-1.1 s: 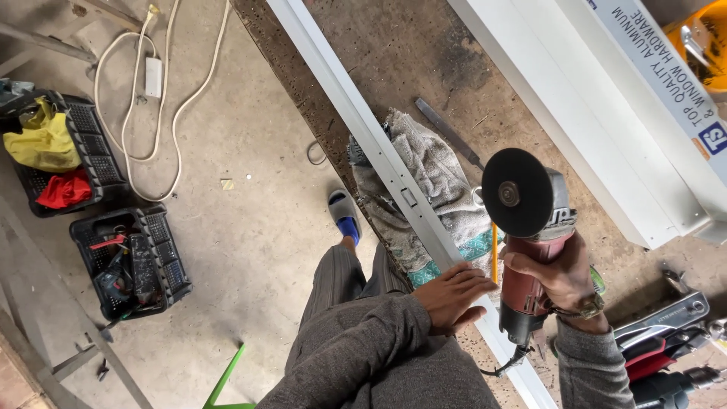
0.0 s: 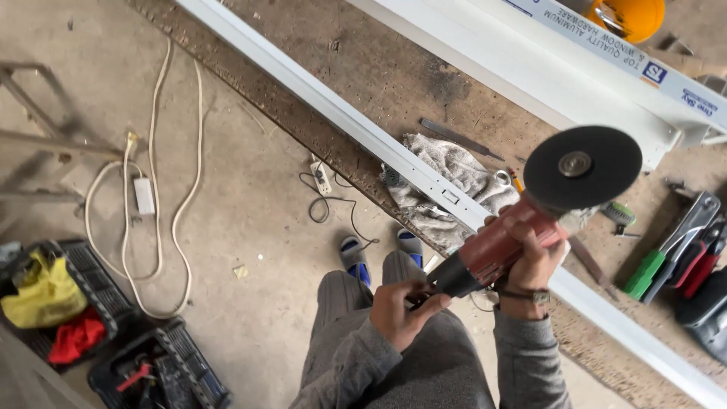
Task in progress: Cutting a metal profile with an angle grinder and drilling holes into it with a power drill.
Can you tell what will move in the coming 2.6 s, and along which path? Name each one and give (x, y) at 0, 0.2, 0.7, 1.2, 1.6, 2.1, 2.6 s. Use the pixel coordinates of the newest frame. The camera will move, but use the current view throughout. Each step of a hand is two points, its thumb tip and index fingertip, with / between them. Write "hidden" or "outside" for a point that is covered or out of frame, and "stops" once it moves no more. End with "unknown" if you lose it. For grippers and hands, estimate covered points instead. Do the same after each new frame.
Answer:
red angle grinder with black disc: (525, 225) (521, 253) (582, 267) (584, 272) (591, 256) (500, 157) (306, 97)
left hand: (450, 302)/(438, 302) (431, 312)/(416, 308) (479, 302)/(475, 290) (499, 299)/(507, 273) (503, 283)/(511, 263) (459, 216)/(439, 180) (284, 162)/(278, 128)
right hand: (514, 225)/(523, 205) (505, 253)/(523, 229) (577, 265)/(565, 246) (600, 268)/(579, 256) (604, 249)/(584, 240) (478, 159)/(479, 144) (295, 157)/(324, 114)

